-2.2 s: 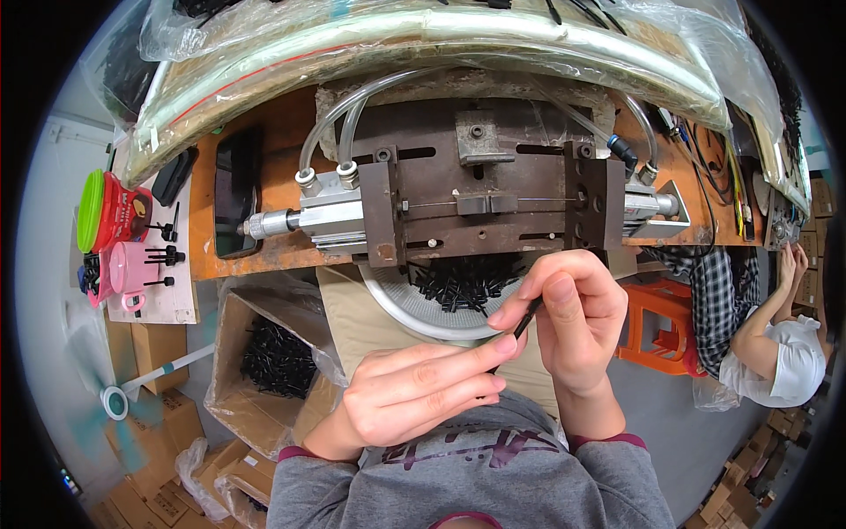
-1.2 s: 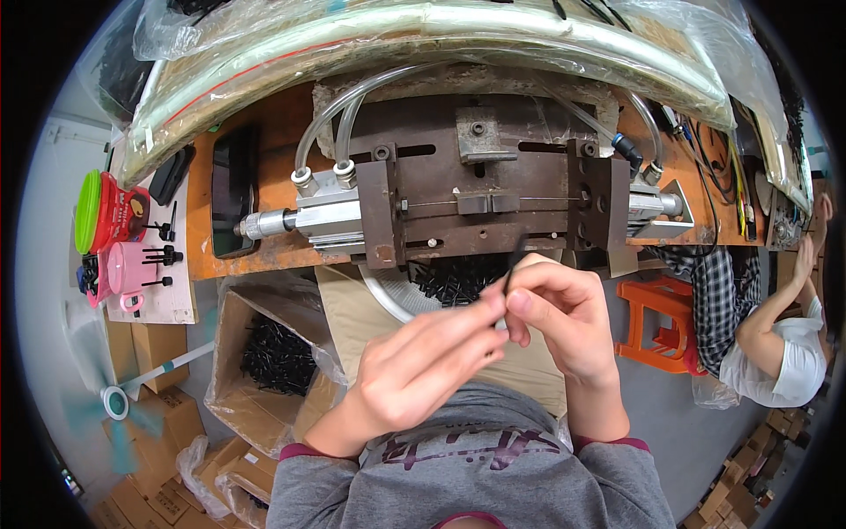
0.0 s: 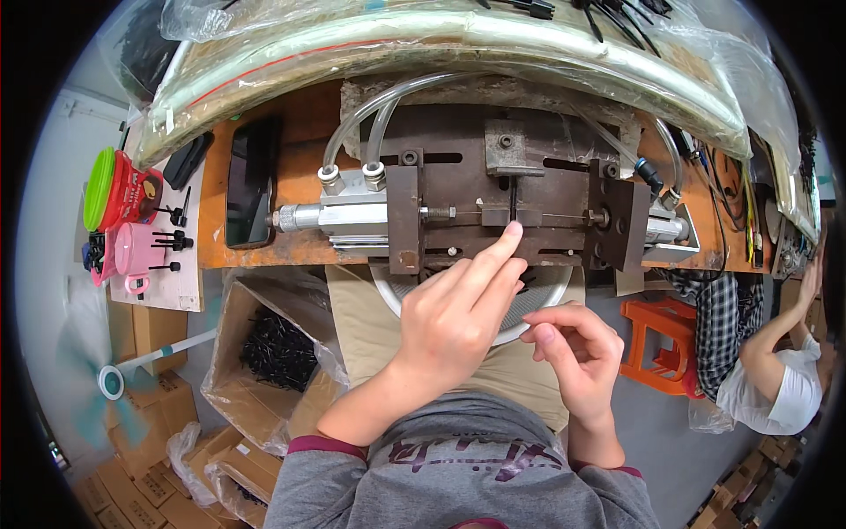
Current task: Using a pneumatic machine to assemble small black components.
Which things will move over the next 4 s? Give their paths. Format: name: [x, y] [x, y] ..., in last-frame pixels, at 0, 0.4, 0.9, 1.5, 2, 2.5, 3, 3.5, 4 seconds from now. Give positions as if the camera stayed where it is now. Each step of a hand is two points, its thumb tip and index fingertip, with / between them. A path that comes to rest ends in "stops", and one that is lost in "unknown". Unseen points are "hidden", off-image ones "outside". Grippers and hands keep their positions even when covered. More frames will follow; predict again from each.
black plastic applicator stem with cap: [513, 212] [525, 327] [535, 365] hidden hidden hidden hidden hidden hidden
left hand: [510, 286]/[516, 262] [499, 396]/[506, 360] [496, 438]/[508, 404] unknown
right hand: [535, 327]/[529, 315] [530, 332]/[525, 312] [528, 376]/[528, 360] [557, 319]/[544, 299] [557, 316]/[546, 310] [543, 315]/[533, 311] [535, 320]/[519, 313] [540, 314]/[517, 306] [526, 347]/[522, 333]

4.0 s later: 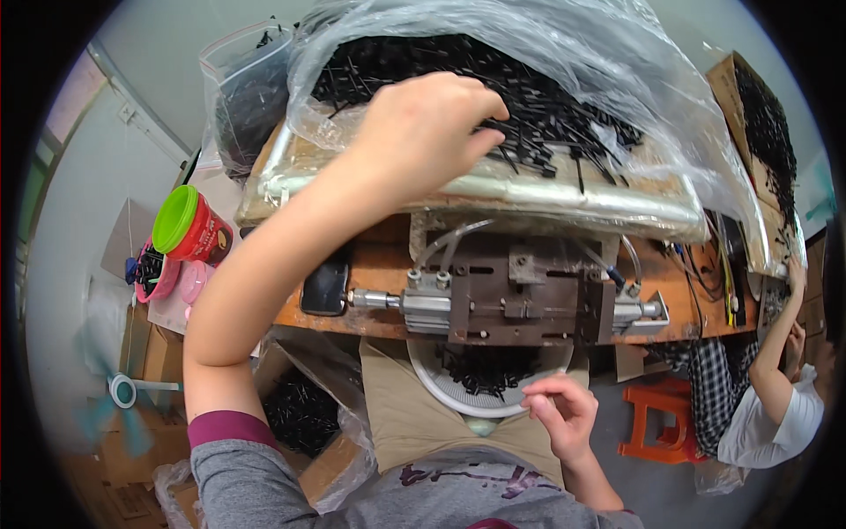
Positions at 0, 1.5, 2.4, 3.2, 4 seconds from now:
black plastic applicator stem with cap: hidden hidden [606, 180] [548, 306] [523, 306]
left hand: [495, 131]/[496, 110] [524, 368]/[532, 336] [513, 360]/[519, 343] [497, 200]/[509, 182] [496, 138]/[496, 137]
right hand: [530, 399]/[528, 389] [576, 163]/[570, 155] [584, 184]/[589, 170] [545, 353]/[554, 338] [520, 360]/[526, 351]

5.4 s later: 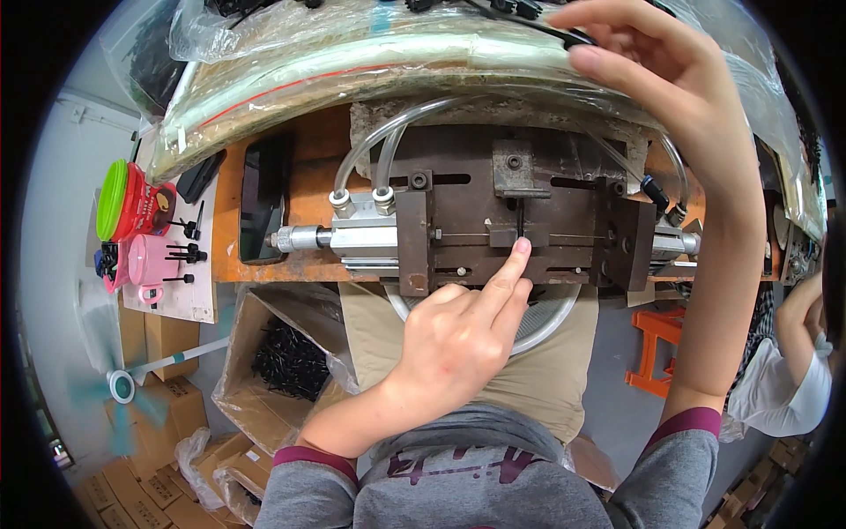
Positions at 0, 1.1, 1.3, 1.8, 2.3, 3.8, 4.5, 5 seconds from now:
black plastic applicator stem with cap: [549, 30] [534, 249] [550, 247] [560, 273] [510, 230] hidden hidden hidden
left hand: [507, 309]/[516, 287] [503, 354]/[509, 326] [498, 331]/[502, 309] [439, 69]/[452, 42] [515, 28]/[464, 17] [507, 314]/[508, 289] [509, 303]/[508, 286] [509, 304]/[509, 287]
right hand: [583, 56]/[571, 35] [560, 293]/[557, 270] [532, 307]/[528, 276] [547, 339]/[547, 318] [516, 299]/[514, 287] outside [495, 18]/outside [552, 6]/[555, 3]

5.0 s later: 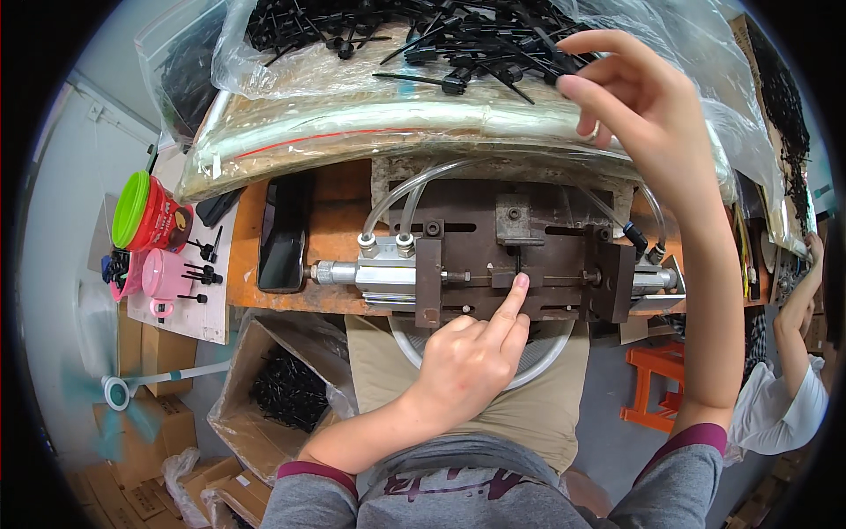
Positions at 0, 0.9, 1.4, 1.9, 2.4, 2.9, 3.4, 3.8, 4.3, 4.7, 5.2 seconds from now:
black plastic applicator stem with cap: [546, 40] [514, 276] [518, 274] hidden hidden hidden hidden hidden hidden hidden hidden
black plastic applicator stem with cap: hidden hidden [463, 121] [515, 271] [516, 265] [518, 264] hidden hidden hidden hidden hidden
black plastic applicator stem with cap: hidden hidden hidden hidden hidden hidden [587, 204] [515, 299] [519, 271] [518, 272] [525, 319]
black plastic applicator stem with cap: hidden hidden hidden hidden hidden hidden [657, 223] [553, 352] [654, 306] [640, 309] [658, 306]
black plastic applicator stem with cap: hidden hidden hidden hidden hidden hidden [571, 155] [554, 272] [607, 299] [612, 334] [639, 323]
left hand: [512, 339]/[512, 323] [474, 83]/[429, 66] [470, 141]/[461, 114] [501, 352]/[510, 324] [507, 339]/[512, 321] [509, 340]/[512, 324] [520, 346]/[514, 276] [518, 369]/[526, 331] [511, 344]/[515, 321] [517, 356]/[523, 321] [508, 380]/[518, 353]
right hand: [564, 81]/[566, 76] [518, 340]/[518, 323] [521, 338]/[521, 326] [562, 82]/[567, 52] [568, 83]/[579, 73] [617, 77]/[627, 78] [601, 195]/[590, 169] [559, 318]/[558, 280] [597, 305]/[609, 289] [588, 332]/[598, 316] [611, 320]/[618, 297]

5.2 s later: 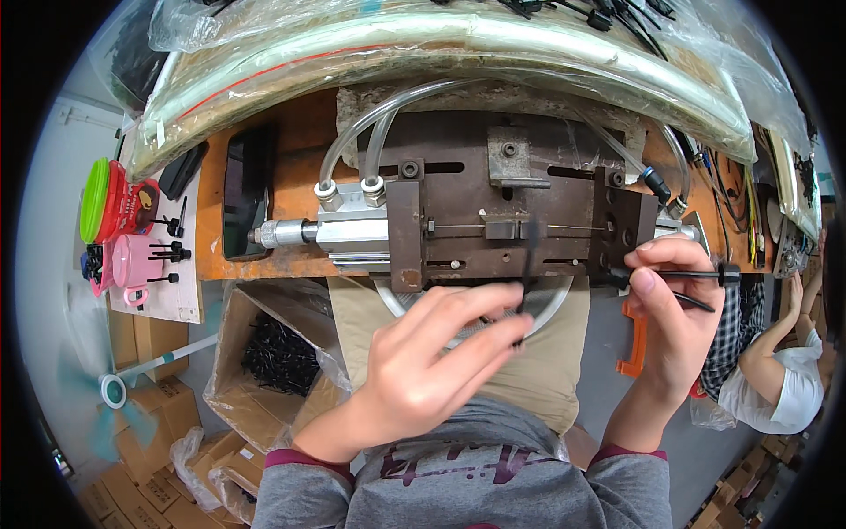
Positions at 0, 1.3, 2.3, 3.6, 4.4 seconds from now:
black plastic applicator stem with cap: [690, 274] [535, 270] [520, 245] hidden hidden
black plastic applicator stem with cap: [661, 288] [629, 273] [589, 300] [513, 219] hidden
small bunch of black applicator stems: hidden hidden hidden [617, 166] [658, 252]
left hand: [507, 351]/[519, 321] [511, 340]/[530, 309] [539, 367]/[563, 343] [524, 317]/[524, 280] [510, 304]/[514, 277]
right hand: [629, 283]/[637, 256] [616, 256]/[630, 231] [593, 293]/[627, 166] [592, 180]/[580, 147] [686, 324]/[661, 223]

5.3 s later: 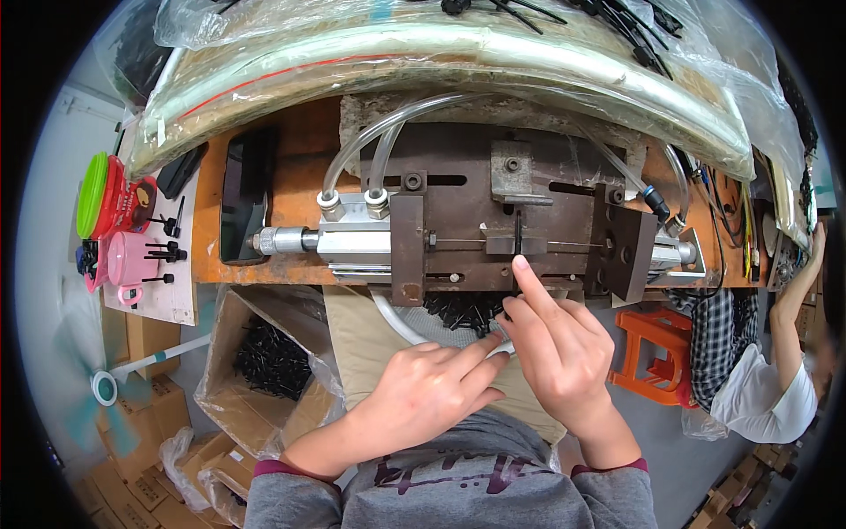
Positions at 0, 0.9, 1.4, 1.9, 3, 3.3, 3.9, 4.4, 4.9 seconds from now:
handful of black applicator stems: hidden hidden hidden hidden outside outside [570, 308] [602, 330] [621, 343]
black plastic applicator stem with cap: hidden hidden hidden hidden hidden hidden [558, 280] [515, 245] [516, 238]
left hand: [490, 393]/[495, 359] [458, 372]/[455, 367] outside outside outside/[480, 511] outside/[479, 505] [532, 348]/[534, 298] [506, 336]/[523, 306] [507, 318]/[516, 297]
right hand: [520, 327]/[524, 303] [513, 311]/[518, 296] [474, 380]/[476, 361] [453, 390]/[462, 365] [494, 3]/outside outside [551, 303]/[565, 271] [580, 317]/[596, 292] [589, 324]/[615, 307]

